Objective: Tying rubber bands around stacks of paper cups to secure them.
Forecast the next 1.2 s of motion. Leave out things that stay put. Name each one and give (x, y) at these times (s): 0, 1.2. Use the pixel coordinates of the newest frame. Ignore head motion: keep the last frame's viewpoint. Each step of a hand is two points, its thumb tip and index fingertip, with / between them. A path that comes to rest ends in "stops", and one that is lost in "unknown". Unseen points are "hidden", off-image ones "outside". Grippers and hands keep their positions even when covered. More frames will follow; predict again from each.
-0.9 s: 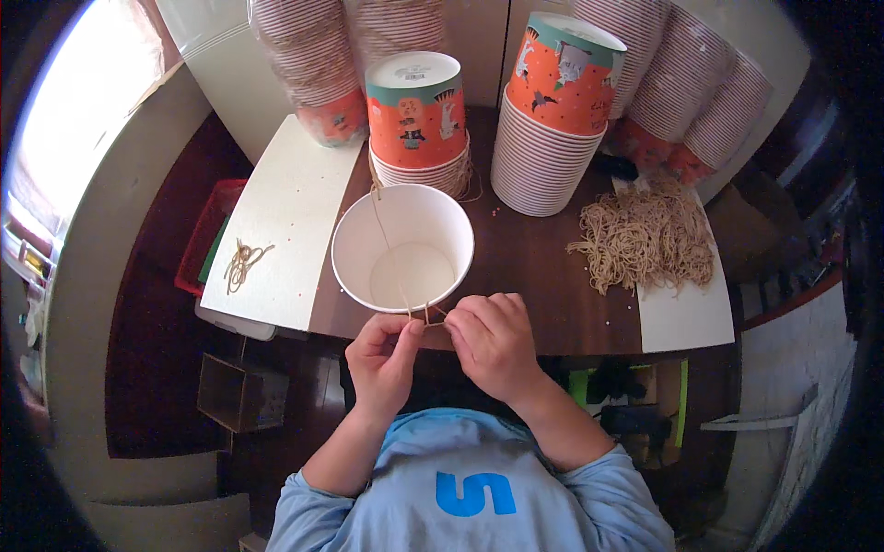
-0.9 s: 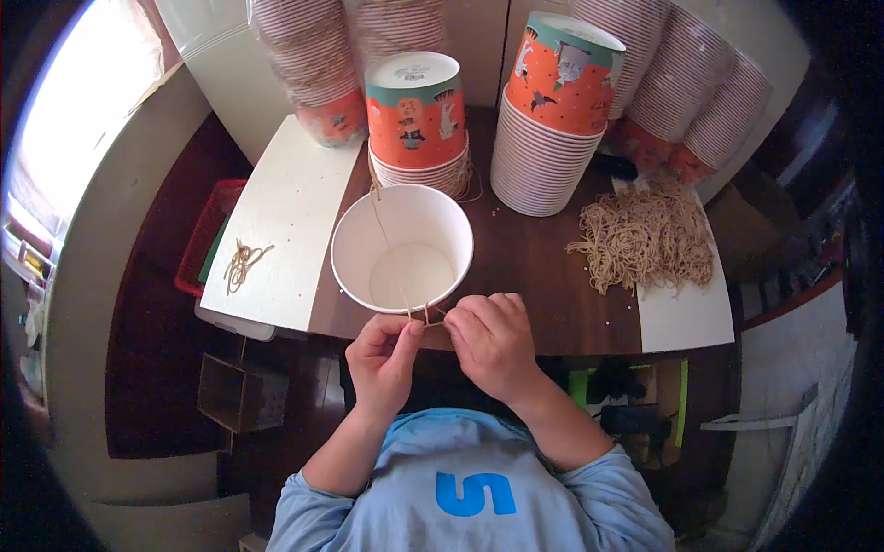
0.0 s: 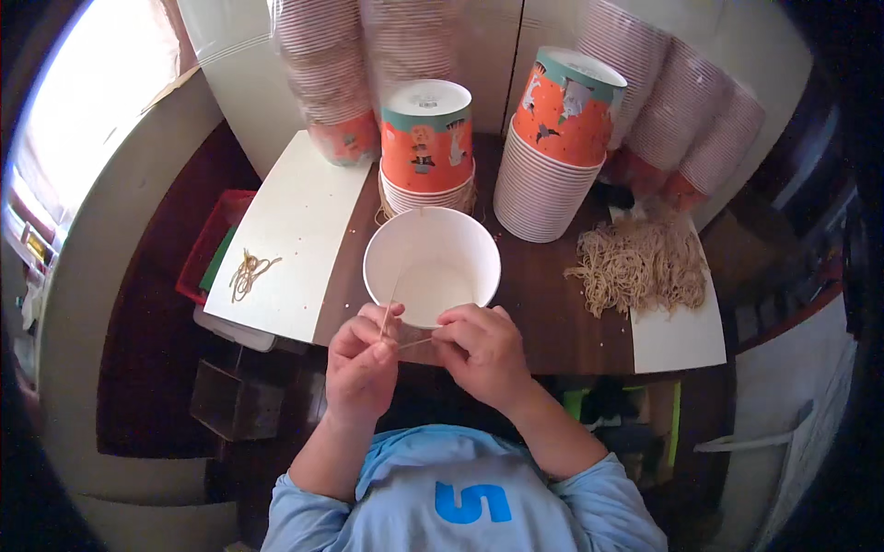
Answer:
orange printed paper bucket with white inside: (431, 266) (381, 165)
left hand: (386, 350)/(384, 348) (361, 241)/(323, 189)
right hand: (440, 341)/(442, 336) (482, 215)/(473, 146)

